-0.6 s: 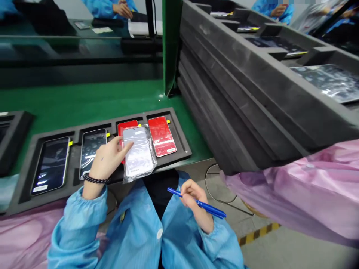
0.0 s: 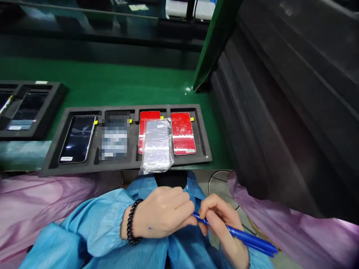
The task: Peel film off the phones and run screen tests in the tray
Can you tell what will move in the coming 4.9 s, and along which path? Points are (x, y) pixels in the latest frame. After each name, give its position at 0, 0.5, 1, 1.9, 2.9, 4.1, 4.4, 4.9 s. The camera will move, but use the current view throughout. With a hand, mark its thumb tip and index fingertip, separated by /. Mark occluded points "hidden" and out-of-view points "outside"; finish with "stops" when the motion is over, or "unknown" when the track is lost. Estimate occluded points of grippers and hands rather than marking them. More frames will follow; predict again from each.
blue marker pen: (231, 231) (198, 162) (178, 120) (177, 116) stops
blue pen cap: (194, 215) (181, 245) hidden hidden hidden hidden hidden hidden
left hand: (198, 224)/(187, 218) (195, 233)/(171, 247) (176, 160)/(166, 159) (169, 158)/(160, 159) stops

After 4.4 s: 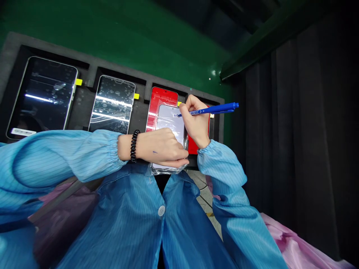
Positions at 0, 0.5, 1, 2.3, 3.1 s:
blue marker pen: (207, 111) (208, 109) (208, 109) outside (222, 263)
blue pen cap: hidden hidden hidden (208, 260) (195, 252)
left hand: (188, 160)/(172, 156) (187, 160)/(171, 157) (186, 160)/(171, 157) (217, 255)/(188, 255) (224, 229)/(221, 220)
right hand: (182, 104)/(191, 115) (183, 104)/(192, 114) (183, 105)/(191, 115) (229, 254)/outside (211, 248)/(203, 262)

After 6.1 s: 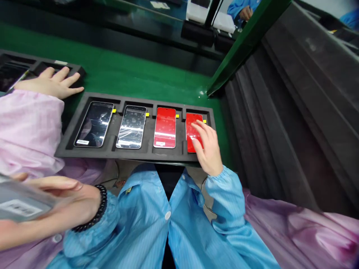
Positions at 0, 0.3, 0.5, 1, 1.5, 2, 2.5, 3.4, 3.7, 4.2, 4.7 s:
smartphone with lit screen: (195, 132) (195, 132) (195, 132) (195, 132) (195, 132) (195, 132) (195, 132) (195, 132) (195, 132) (202, 134) (209, 130)
clear film with yellow tab: (195, 132) (195, 132) (195, 132) (195, 132) (195, 132) (195, 132) (195, 132) (195, 132) (195, 132) (202, 134) (209, 130)
left hand: (80, 82)/(73, 79) (110, 134)/(115, 127) (149, 162)/(152, 147) (157, 163)/(162, 142) (157, 163)/(162, 141) (157, 163)/(160, 137) (155, 163)/(160, 138) (162, 143)/(166, 132) (195, 136)/(188, 138) (197, 117)/(201, 126) (195, 120)/(209, 118)
right hand: (194, 138)/(191, 124) (210, 146)/(205, 135) (203, 151)/(195, 147) (193, 159)/(189, 146) (193, 158)/(189, 147) (195, 158)/(192, 144) (195, 158)/(195, 141) (215, 141)/(209, 134) (208, 136)/(202, 134) (225, 139)/(230, 129) (228, 142)/(231, 128)

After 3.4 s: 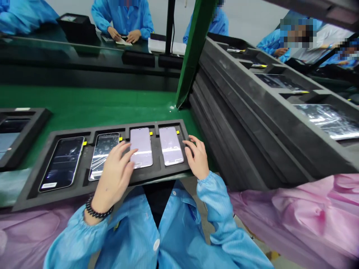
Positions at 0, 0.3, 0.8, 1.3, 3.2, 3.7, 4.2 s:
smartphone with lit screen: (171, 146) (171, 146) (177, 143) (180, 139) (158, 190) (155, 204) (163, 206)
clear film with yellow tab: (171, 146) (171, 146) (177, 143) (180, 139) (151, 206) (151, 217) (163, 208)
left hand: (132, 163)/(139, 151) (168, 148)/(164, 150) (167, 129)/(174, 137) (164, 133)/(177, 128) (131, 202)/(153, 192) (125, 206)/(151, 205) unknown
right hand: (187, 148)/(182, 143) (181, 145)/(177, 144) (195, 143)/(197, 134) (195, 147)/(196, 133) outside/(165, 266) outside (151, 209)/(160, 205)

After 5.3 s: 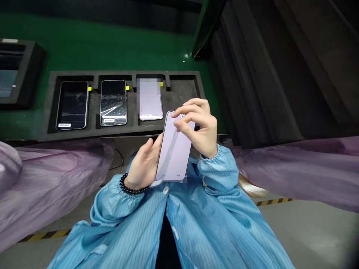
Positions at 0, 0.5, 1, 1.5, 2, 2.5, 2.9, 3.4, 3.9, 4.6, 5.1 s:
smartphone with lit screen: (176, 146) (176, 150) (176, 148) (176, 148) (176, 147) (174, 148) (174, 146) (172, 143) (174, 144) (172, 142) (190, 104)
clear film with yellow tab: (171, 142) (144, 118) (154, 115) (157, 119) (176, 97) (168, 126) (188, 154) (174, 182) (178, 142) (174, 142) (190, 104)
left hand: (154, 134)/(173, 126) (147, 132)/(174, 129) (145, 132)/(174, 129) (145, 130)/(172, 130) (146, 131)/(173, 128) (146, 131)/(175, 128) (146, 130)/(172, 126) (146, 129)/(171, 125) (147, 129)/(171, 124) (145, 127)/(166, 121) (150, 95)/(156, 95)
right hand: (175, 120)/(178, 131) (193, 111)/(173, 115) (194, 110)/(173, 114) (186, 112)/(172, 115) (189, 114)/(183, 104) (193, 126)/(193, 139) (209, 120)/(205, 126) (191, 184)/(200, 184) (190, 124)/(195, 139) (185, 120)/(194, 126) (204, 94)/(193, 93)

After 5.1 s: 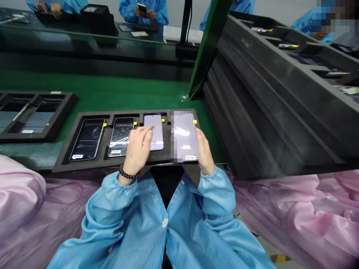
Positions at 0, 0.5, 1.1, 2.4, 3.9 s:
smartphone with lit screen: (153, 132) (160, 131) (167, 166) (168, 184) (172, 177)
clear film with yellow tab: (153, 132) (160, 131) (167, 166) (165, 187) (150, 154)
left hand: (152, 132)/(158, 130) (156, 130)/(152, 128) (158, 167)/(154, 156) (147, 173)/(172, 175) (145, 161)/(169, 164)
right hand: (197, 130)/(188, 127) (196, 131)/(196, 122) (181, 146)/(183, 154) (183, 206)/(183, 201) (184, 142)/(170, 145)

